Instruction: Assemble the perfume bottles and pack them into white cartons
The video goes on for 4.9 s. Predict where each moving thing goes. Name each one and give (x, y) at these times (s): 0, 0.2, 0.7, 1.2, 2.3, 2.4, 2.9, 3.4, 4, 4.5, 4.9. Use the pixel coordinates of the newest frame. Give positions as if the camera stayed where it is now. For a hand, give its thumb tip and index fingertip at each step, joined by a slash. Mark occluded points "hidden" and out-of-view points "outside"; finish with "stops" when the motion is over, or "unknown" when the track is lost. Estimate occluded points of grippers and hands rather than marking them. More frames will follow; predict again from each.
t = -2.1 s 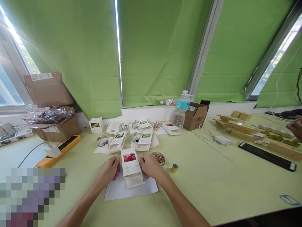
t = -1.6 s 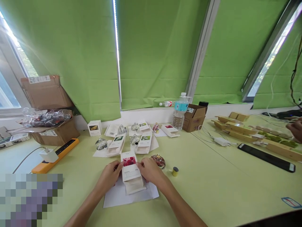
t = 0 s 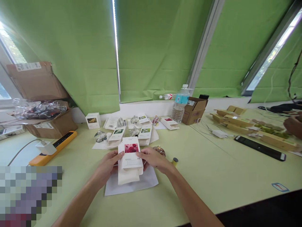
white carton with pink flower picture: (132, 154) (131, 155) (131, 154) (130, 154) (120, 162) (121, 161) (121, 163) (128, 155) (129, 154) (127, 155) (125, 157)
right hand: (135, 152)/(137, 161) (135, 152)/(136, 161) (136, 151)/(135, 158) (135, 151)/(134, 158) (129, 157)/(129, 171) (129, 156)/(128, 171) (131, 156)/(129, 158) (135, 148)/(131, 153) (134, 148)/(131, 150) (133, 150)/(129, 158) (131, 152)/(129, 156)

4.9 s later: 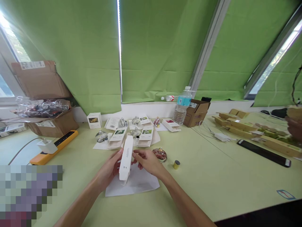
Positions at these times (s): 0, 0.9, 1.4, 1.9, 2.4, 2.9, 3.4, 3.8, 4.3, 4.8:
white carton with pink flower picture: (126, 158) (128, 157) (130, 155) (126, 152) (122, 148) (122, 149) (124, 148) (125, 148) (125, 148) (129, 145)
left hand: (124, 150)/(131, 150) (124, 151)/(126, 148) (123, 150)/(128, 147) (122, 149)/(126, 146) (115, 146)/(121, 143) (117, 146)/(121, 145) (117, 146)/(121, 144) (118, 146)/(122, 143) (118, 146)/(122, 145) (119, 150)/(120, 138)
right hand: (133, 153)/(130, 157) (133, 152)/(129, 154) (137, 148)/(132, 154) (138, 148)/(135, 142) (133, 159)/(132, 140) (132, 164)/(133, 139) (132, 161)/(130, 145) (133, 159)/(130, 144) (131, 161)/(129, 146) (136, 153)/(134, 141)

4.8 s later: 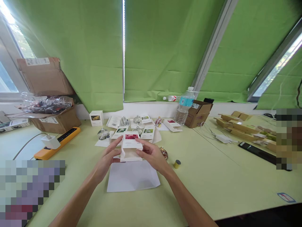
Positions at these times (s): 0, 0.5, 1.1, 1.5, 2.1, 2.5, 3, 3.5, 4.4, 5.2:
left hand: (122, 148)/(123, 136) (125, 152)/(127, 139) (124, 153)/(127, 141) (124, 151)/(126, 142) (124, 150)/(127, 142) (119, 152)/(126, 143) (125, 154)/(128, 143) (124, 154)/(126, 145) stops
right hand: (138, 151)/(136, 139) (138, 152)/(136, 141) (137, 155)/(135, 140) (137, 155)/(135, 140) (137, 155)/(135, 141) (139, 150)/(137, 138) (141, 147)/(137, 139) (146, 147)/(140, 138) (138, 156)/(134, 149) (137, 155)/(133, 151)

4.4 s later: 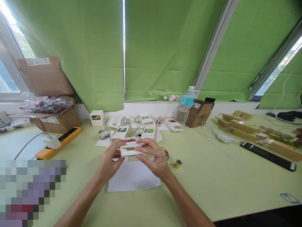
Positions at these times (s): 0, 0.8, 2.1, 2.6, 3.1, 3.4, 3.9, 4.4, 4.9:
left hand: (126, 154)/(127, 145) (126, 156)/(128, 146) (125, 151)/(130, 145) stops
right hand: (138, 155)/(135, 149) (138, 155)/(134, 151) (138, 155)/(134, 151) (145, 148)/(140, 143) (140, 153)/(136, 148) (139, 154)/(135, 148) (139, 154)/(136, 147) (139, 154)/(136, 144) (141, 151)/(137, 142)

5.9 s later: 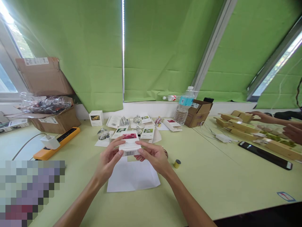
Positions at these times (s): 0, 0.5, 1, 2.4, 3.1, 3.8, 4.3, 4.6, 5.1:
left hand: (123, 151)/(127, 143) (123, 151)/(127, 143) (123, 151)/(127, 143) (123, 151)/(127, 144) (123, 151)/(127, 145) (122, 149)/(123, 136) (124, 150)/(118, 133) (126, 151)/(124, 138) (125, 151)/(125, 144)
right hand: (140, 151)/(136, 143) (140, 151)/(136, 143) (140, 151)/(136, 143) (140, 150)/(136, 144) (141, 150)/(136, 144) (140, 149)/(140, 136) (139, 151)/(136, 141) (138, 152)/(135, 144) (140, 150)/(139, 141)

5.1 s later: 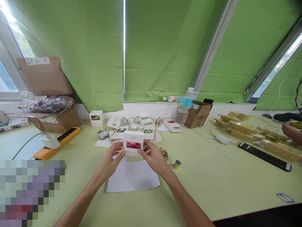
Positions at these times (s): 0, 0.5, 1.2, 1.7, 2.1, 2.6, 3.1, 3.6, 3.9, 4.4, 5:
white paper sheet: (133, 175) (133, 175) (133, 174) (133, 174) (133, 174) (131, 174) (126, 176) (120, 177) (116, 185) (110, 186) (107, 188)
left hand: (125, 151)/(125, 144) (120, 155)/(118, 151) (117, 158)/(118, 150) (116, 159)/(118, 149) (116, 157)/(118, 149) (116, 155)/(116, 149) (114, 153)/(113, 148) (111, 153)/(109, 147) (111, 153)/(110, 148) (111, 151)/(110, 146) (114, 151)/(116, 145)
right hand: (140, 150)/(139, 141) (142, 150)/(140, 143) (141, 151)/(139, 145) (144, 145)/(143, 138) (146, 143)/(143, 145) (146, 143)/(145, 152) (140, 151)/(143, 163) (136, 164)/(137, 170) (136, 168)/(136, 173) (141, 182)/(129, 180) (134, 191)/(129, 190)

